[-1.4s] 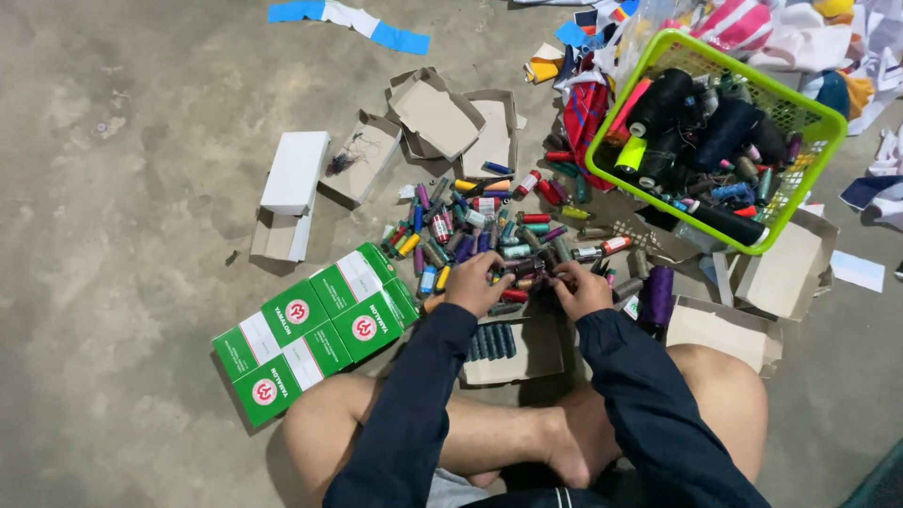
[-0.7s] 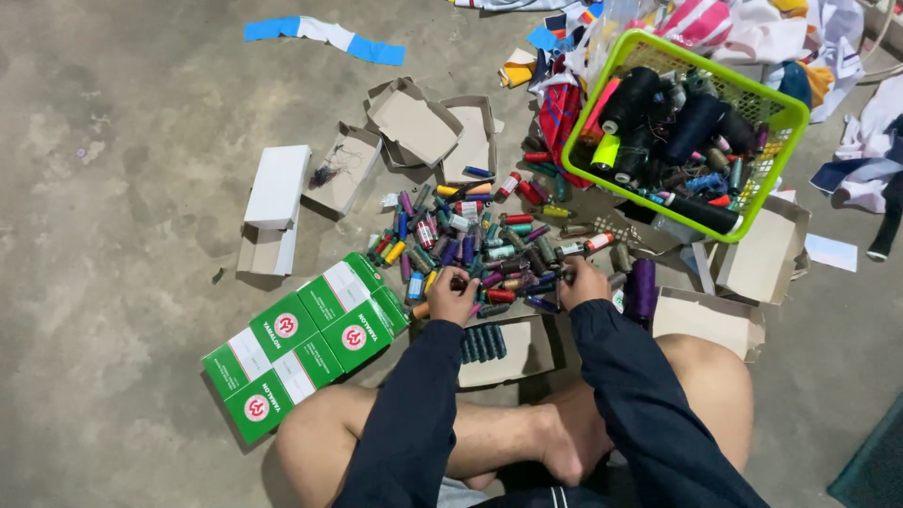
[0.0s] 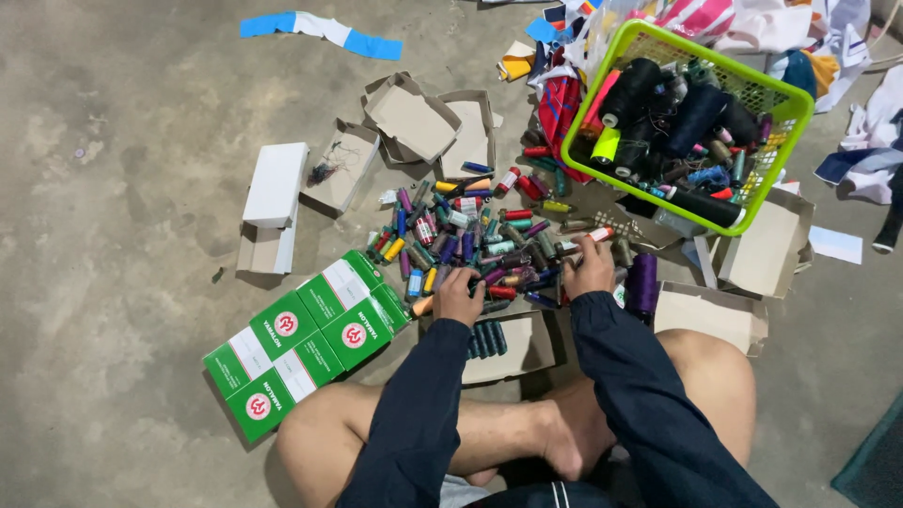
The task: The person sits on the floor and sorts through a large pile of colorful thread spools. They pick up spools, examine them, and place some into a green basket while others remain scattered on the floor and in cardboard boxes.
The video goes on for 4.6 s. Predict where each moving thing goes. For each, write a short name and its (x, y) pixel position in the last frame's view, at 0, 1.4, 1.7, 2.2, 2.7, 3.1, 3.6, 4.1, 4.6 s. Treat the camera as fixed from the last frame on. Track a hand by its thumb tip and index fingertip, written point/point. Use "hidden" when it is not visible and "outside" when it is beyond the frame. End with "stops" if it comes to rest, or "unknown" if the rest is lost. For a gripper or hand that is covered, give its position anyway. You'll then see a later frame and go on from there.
grey-green thread spool: (545, 244) (545, 244) (545, 244) (545, 244) (545, 244) (517, 320) (503, 348) (508, 364) (509, 374)
left hand: (482, 283)/(477, 280) (481, 281)/(480, 266) (480, 274)/(482, 269) (486, 282)/(484, 274) (480, 272)/(476, 276) (477, 305)/(482, 306) (494, 334)/(492, 321) (505, 345)/(502, 328) (507, 347)/(503, 339)
right hand: (570, 263)/(573, 246) (566, 242)/(574, 236) (555, 255)/(565, 254) (557, 252)/(565, 245) (573, 245)/(569, 250) (531, 322)/(528, 305) (529, 347)/(521, 311) (510, 353)/(507, 331) (508, 361)/(509, 342)

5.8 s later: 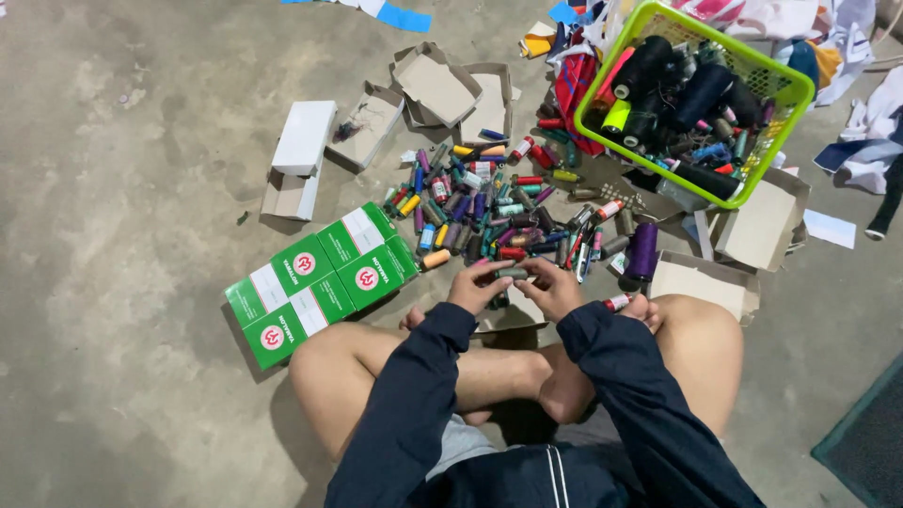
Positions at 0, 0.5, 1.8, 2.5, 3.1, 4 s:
grey-green thread spool: (512, 272) (473, 227) hidden hidden hidden hidden
tangle of loose dark thread: hidden hidden (518, 269) (479, 266) (464, 246) (408, 159)
left hand: (509, 279)/(508, 260) (474, 237)/(466, 224) (529, 290)/(509, 230) (466, 255)/(465, 241) (464, 262)/(454, 223) (365, 213)/(359, 210)
right hand: (518, 281)/(518, 263) (534, 242)/(541, 232) (523, 246)/(489, 221) (497, 262)/(481, 259) (460, 248)/(457, 241) (385, 155)/(393, 158)

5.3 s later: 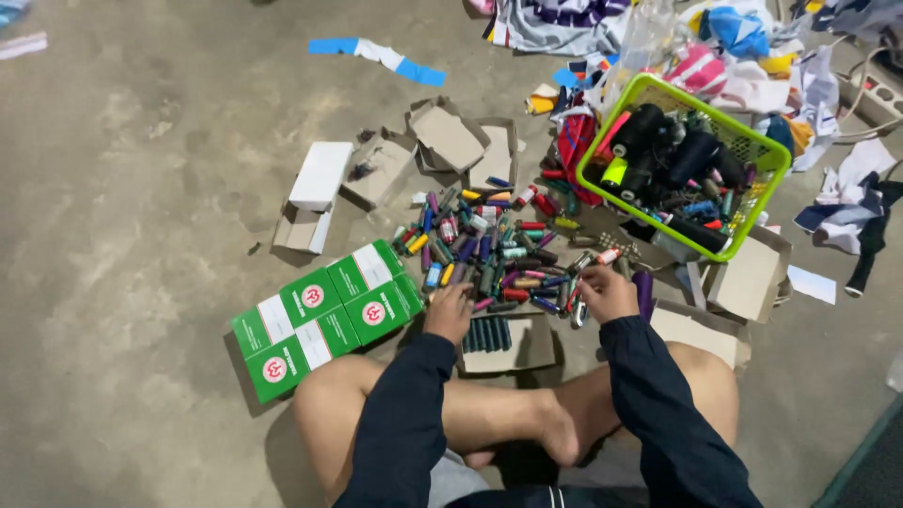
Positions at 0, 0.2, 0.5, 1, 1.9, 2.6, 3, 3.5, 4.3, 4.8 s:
silver thread snips with black blades: (578, 303) (582, 289) (583, 285) (581, 282) (602, 278) (592, 276) (583, 270) stops
left hand: (470, 301)/(471, 285) (473, 307)/(474, 294) (472, 312)/(473, 300) (472, 311)/(473, 302) (473, 310)/(474, 302) (474, 312)/(477, 303) (475, 312)/(477, 306) (466, 311)/(466, 306) (468, 289)/(469, 283) (435, 235)/(437, 227)
right hand: (578, 284)/(581, 273) (571, 304)/(579, 297) (561, 296)/(589, 298) (570, 303)/(582, 303) (602, 278)/(616, 268) (577, 298)/(581, 292) (572, 304)/(587, 292) (582, 298)/(589, 296) (542, 295)/(546, 298) (542, 292)/(548, 294)

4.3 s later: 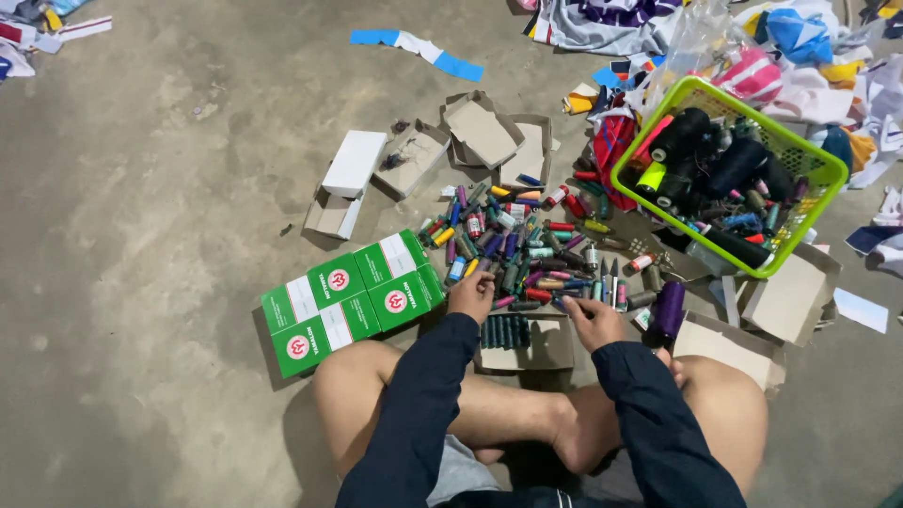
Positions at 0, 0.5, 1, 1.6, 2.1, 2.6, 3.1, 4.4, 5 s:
green-handled thread snips: hidden hidden hidden hidden hidden hidden (571, 295) (534, 326) (533, 327)
left hand: (491, 285)/(492, 280) (463, 229)/(465, 221) (467, 214)/(465, 209) (511, 234)/(509, 199) (517, 229)/(513, 228) (489, 226)/(483, 218) (496, 268)/(498, 261) (500, 345)/(502, 306) (516, 352)/(507, 316)
right hand: (565, 298)/(569, 301) (566, 295)/(572, 298) (561, 294)/(567, 296) (557, 291)/(564, 294) (559, 293)/(565, 295) (565, 286)/(567, 292) (570, 291)/(569, 307) (539, 347)/(537, 337) (540, 346)/(540, 336)

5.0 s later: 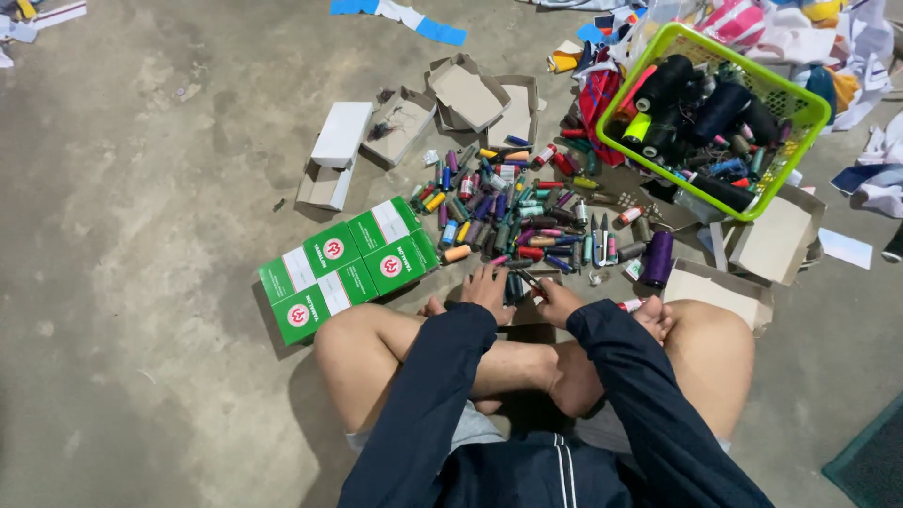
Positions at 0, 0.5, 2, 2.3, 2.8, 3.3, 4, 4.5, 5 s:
dark grey thread spool: hidden hidden (503, 263) (525, 269) (497, 266) (483, 260) (534, 267) (550, 256) (539, 246)
green-handled thread snips: (531, 284) (556, 260) (567, 260) (560, 259) (565, 256) (527, 272) (553, 247) (580, 251) (577, 247)
left hand: (515, 306)/(504, 272) (507, 264)/(505, 261) (511, 268)/(507, 262) (519, 279)/(516, 271) (507, 262)/(508, 262) (492, 255)/(493, 251) (534, 244)/(534, 247) (501, 221)/(502, 224) (518, 259)/(507, 221)
right hand: (538, 301)/(538, 292) (554, 278)/(559, 276) (559, 267)/(569, 268) (540, 267)/(548, 264) (549, 269)/(555, 266) (522, 297)/(531, 282) (541, 268)/(541, 260) (554, 261)/(560, 256) (543, 254)/(558, 250)

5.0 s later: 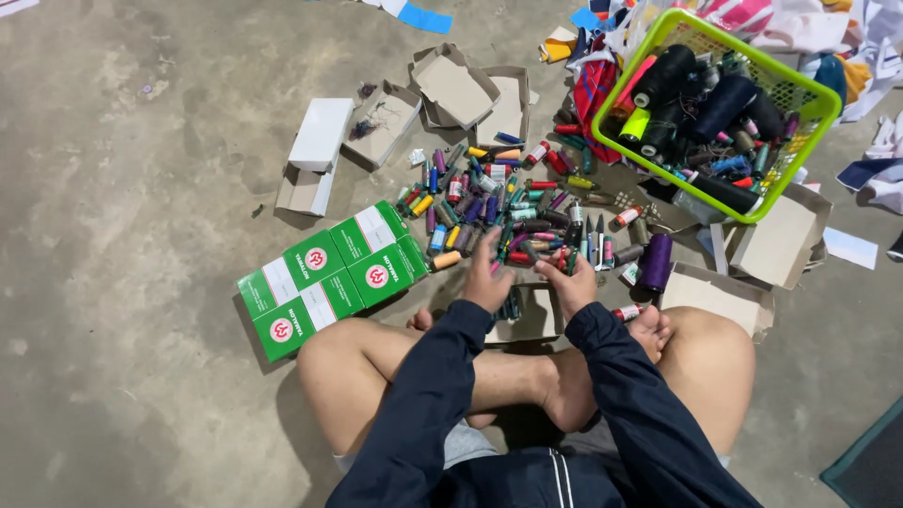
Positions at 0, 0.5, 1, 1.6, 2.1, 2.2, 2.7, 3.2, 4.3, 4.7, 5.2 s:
dark grey thread spool: (532, 254) (519, 257) (514, 268) (501, 258) (507, 260) (513, 262) (518, 266) (549, 250) (517, 286) (518, 294) (517, 295)
green-handled thread snips: (571, 255) (562, 255) (553, 255) (515, 271) (518, 269) (538, 265) (587, 241) stops
left hand: (510, 269)/(498, 230) (519, 276)/(514, 270) (504, 265)/(504, 265) (490, 255)/(495, 259) (499, 259)/(503, 267) (497, 258)/(501, 267) (506, 266)/(509, 268) (505, 227)/(488, 180) (496, 271)/(493, 266) (488, 261)/(501, 272) (502, 288)/(513, 303)
right hand: (537, 263)/(552, 257) (530, 266)/(544, 265) (531, 263)/(537, 267) (523, 265)/(524, 293) (526, 265)/(524, 290) (534, 259)/(526, 283) (525, 269)/(526, 251) (556, 254)/(558, 248) (528, 286)/(539, 281) (532, 268)/(528, 292) (543, 272)/(535, 267)

